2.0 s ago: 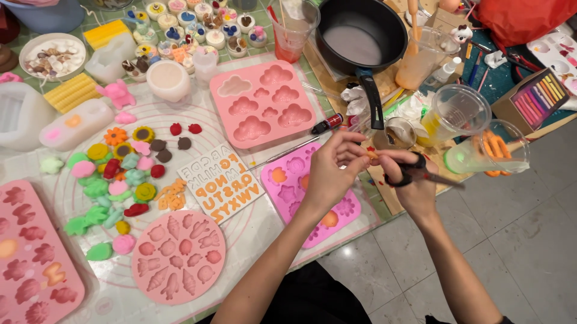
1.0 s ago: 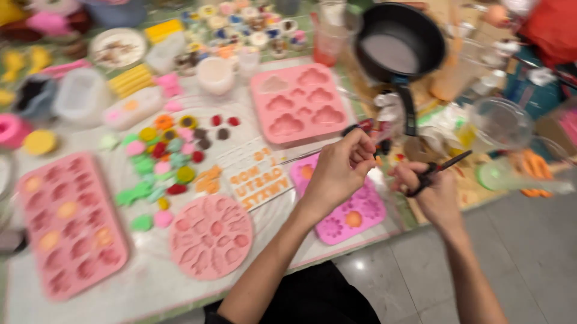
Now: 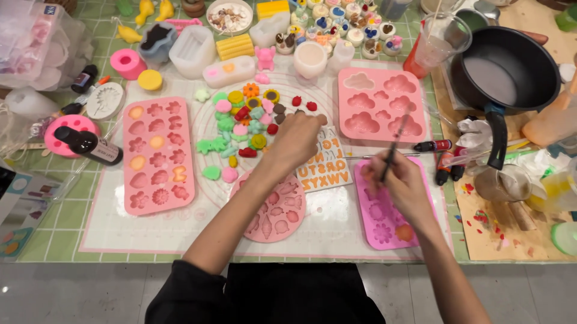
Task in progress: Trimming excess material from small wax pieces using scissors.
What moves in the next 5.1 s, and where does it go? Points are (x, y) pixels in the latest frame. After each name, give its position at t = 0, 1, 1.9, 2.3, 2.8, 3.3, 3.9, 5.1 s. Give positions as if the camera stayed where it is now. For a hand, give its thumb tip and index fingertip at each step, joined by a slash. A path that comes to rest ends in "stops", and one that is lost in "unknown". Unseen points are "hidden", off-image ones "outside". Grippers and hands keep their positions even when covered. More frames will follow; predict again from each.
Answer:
black-handled scissors: (392, 151) (363, 125) (352, 142) (405, 139) (452, 159) (439, 157) (431, 143) (385, 128)
white silicone alphabet mold: (323, 162) (330, 159) (332, 160) (330, 154) (335, 152) (335, 152) (335, 152) (335, 162)
small orange wax letter: hidden hidden hidden (371, 145) (410, 153) (401, 151) (393, 145) hidden
left hand: (307, 138)/(322, 126) (347, 127)/(347, 120) (344, 128)/(345, 123) (339, 111)/(339, 106) (400, 154)/(404, 150) (394, 154)/(401, 140) (387, 148)/(389, 144) (346, 142)/(344, 132)
right hand: (376, 162)/(372, 166) (336, 141)/(363, 143) (359, 152)/(349, 140) (379, 147)/(378, 146) (416, 158)/(414, 149) (417, 161)/(408, 156) (402, 151)/(392, 149) (355, 151)/(356, 148)

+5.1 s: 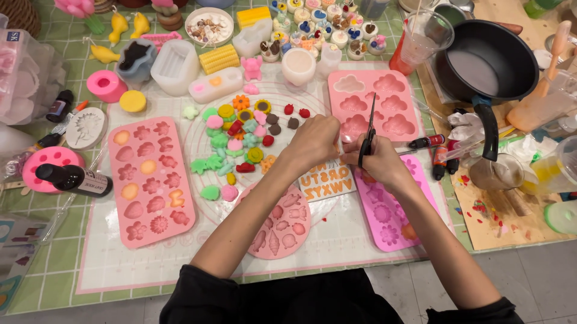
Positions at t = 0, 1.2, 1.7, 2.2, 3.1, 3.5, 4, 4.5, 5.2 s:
black-handled scissors: (370, 133) (390, 148) (370, 137) (338, 163) (335, 156) (329, 152) (349, 152) (320, 114) (316, 111)
small orange wax letter: hidden hidden hidden hidden hidden hidden (332, 173) (301, 135) (301, 132)
left hand: (333, 149)/(330, 139) (343, 149)/(343, 144) (277, 163)/(272, 158) (299, 156)/(292, 142) (314, 166)/(313, 139) (316, 164)/(314, 139) (314, 162)/(314, 138) (305, 143)/(308, 132) (306, 139)/(311, 144)
right hand: (343, 158)/(343, 154) (349, 154)/(374, 160) (362, 153)/(366, 159) (330, 175)/(328, 179) (320, 177)/(331, 174) (320, 172)/(328, 174) (339, 166)/(335, 172) (310, 131)/(305, 134) (309, 127)/(306, 131)

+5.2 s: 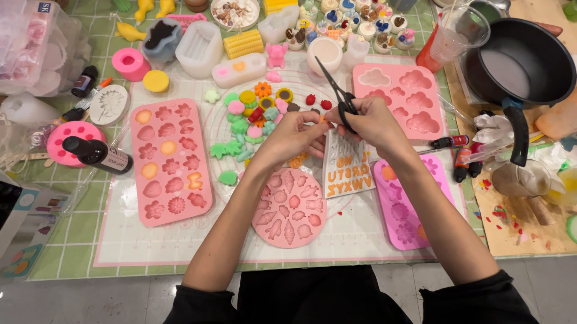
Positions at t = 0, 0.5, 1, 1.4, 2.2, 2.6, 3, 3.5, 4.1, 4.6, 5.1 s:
black-handled scissors: (340, 97) (355, 132) (353, 147) (355, 146) (325, 93) (322, 96) (371, 153) (367, 156) (345, 91) (325, 92) (304, 101)
small orange wax letter: hidden hidden hidden hidden (349, 164) (349, 164) (349, 164) (339, 144) (325, 115) (309, 112) (303, 121)
left hand: (328, 125)/(332, 131) (329, 158)/(325, 135) (337, 161)/(336, 133) (337, 160)/(337, 133) (326, 128)/(336, 136) (337, 149)/(339, 140) (343, 161)/(340, 139) (343, 160)/(341, 139) (330, 130)/(335, 133) (333, 146)/(337, 132) (332, 147)/(331, 137)
right hand: (332, 113)/(327, 118) (347, 149)/(354, 159) (342, 168)/(357, 168) (358, 167)/(352, 166) (328, 113)/(322, 114) (329, 113)/(326, 117) (368, 168)/(373, 169) (373, 172)/(379, 172) (333, 111)/(332, 118) (316, 109)/(312, 109) (310, 117)/(306, 119)

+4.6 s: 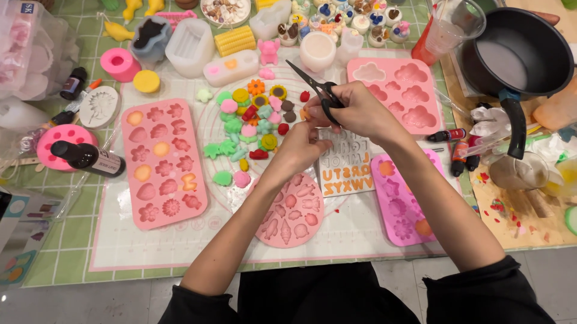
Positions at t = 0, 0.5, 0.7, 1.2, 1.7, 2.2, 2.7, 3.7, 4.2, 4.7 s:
black-handled scissors: (320, 92) (299, 100) (303, 98) (381, 153) (375, 159) (379, 152) (377, 152) (392, 147) (386, 142) (402, 146)
small orange wax letter: (305, 112) (300, 120) (298, 124) (293, 132) stops
small orange wax letter: hidden hidden hidden hidden hidden hidden hidden (361, 150) (352, 151) (299, 145)
left hand: (330, 146)/(334, 132) (329, 147)/(328, 136) (335, 149)/(332, 131) (352, 152)/(335, 147) (344, 141)/(338, 137) (346, 139)/(335, 132) (345, 138)/(331, 131) (311, 126)/(316, 119) (350, 158)/(357, 148) (292, 144)/(295, 139)
right hand: (312, 109)/(308, 110) (306, 117)/(302, 119) (312, 116)/(307, 120) (386, 166)/(397, 163) (375, 169)/(379, 161) (371, 166)/(381, 168) (372, 167)/(375, 161) (370, 151)/(363, 154) (363, 152)/(363, 172) (398, 157)/(402, 153)

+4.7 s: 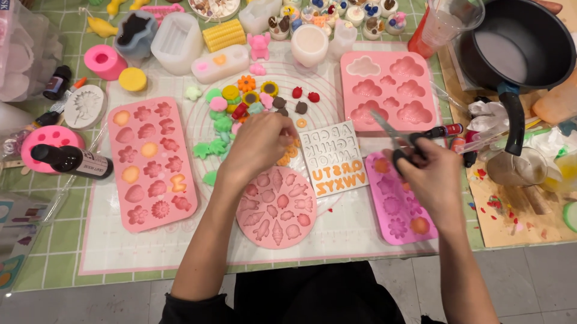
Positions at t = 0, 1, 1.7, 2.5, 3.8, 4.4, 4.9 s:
black-handled scissors: (400, 142) (406, 164) (412, 161) (397, 163) (397, 162) (419, 179) (408, 187)
white silicone alphabet mold: (334, 158) (338, 152) (357, 155) stops
small orange wax letter: hidden hidden hidden (356, 159) (361, 157) stops
left hand: (288, 141)/(291, 136) (330, 131)/(324, 124) (353, 143)/(349, 131) (351, 156)/(355, 150) (353, 150)/(354, 145) (362, 155)/(358, 145) (362, 156)/(357, 145)
right hand: (396, 153)/(400, 149) (375, 168)/(375, 146) (384, 173)/(382, 165) (384, 174)/(384, 168) (369, 168)/(369, 161) (379, 163)/(377, 154) (374, 165)/(372, 155)

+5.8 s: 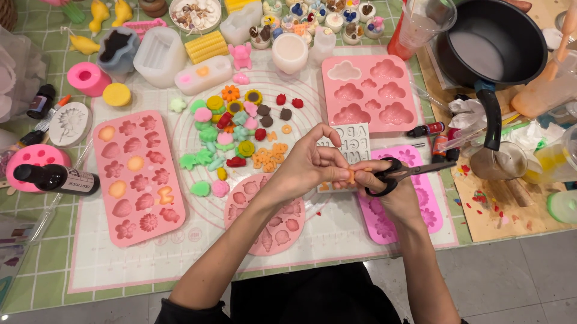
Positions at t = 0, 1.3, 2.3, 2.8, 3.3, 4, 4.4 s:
black-handled scissors: (403, 173) (389, 156) (393, 154) (399, 158) (399, 158) (389, 151) (411, 154)
small orange wax letter: (352, 176) (344, 167) (330, 161) hidden hidden hidden hidden
left hand: (347, 172)/(337, 147) (338, 164)/(342, 152) (325, 160)/(329, 155) (328, 173)/(334, 161) (343, 192)/(346, 159) (342, 185)/(343, 157) (347, 177)/(338, 157)
right hand: (357, 173)/(350, 171) (350, 168)/(344, 169) (357, 160)/(350, 160) (378, 160)/(378, 178) (377, 149)/(377, 153) (380, 153)/(373, 150) (374, 153)/(366, 155)

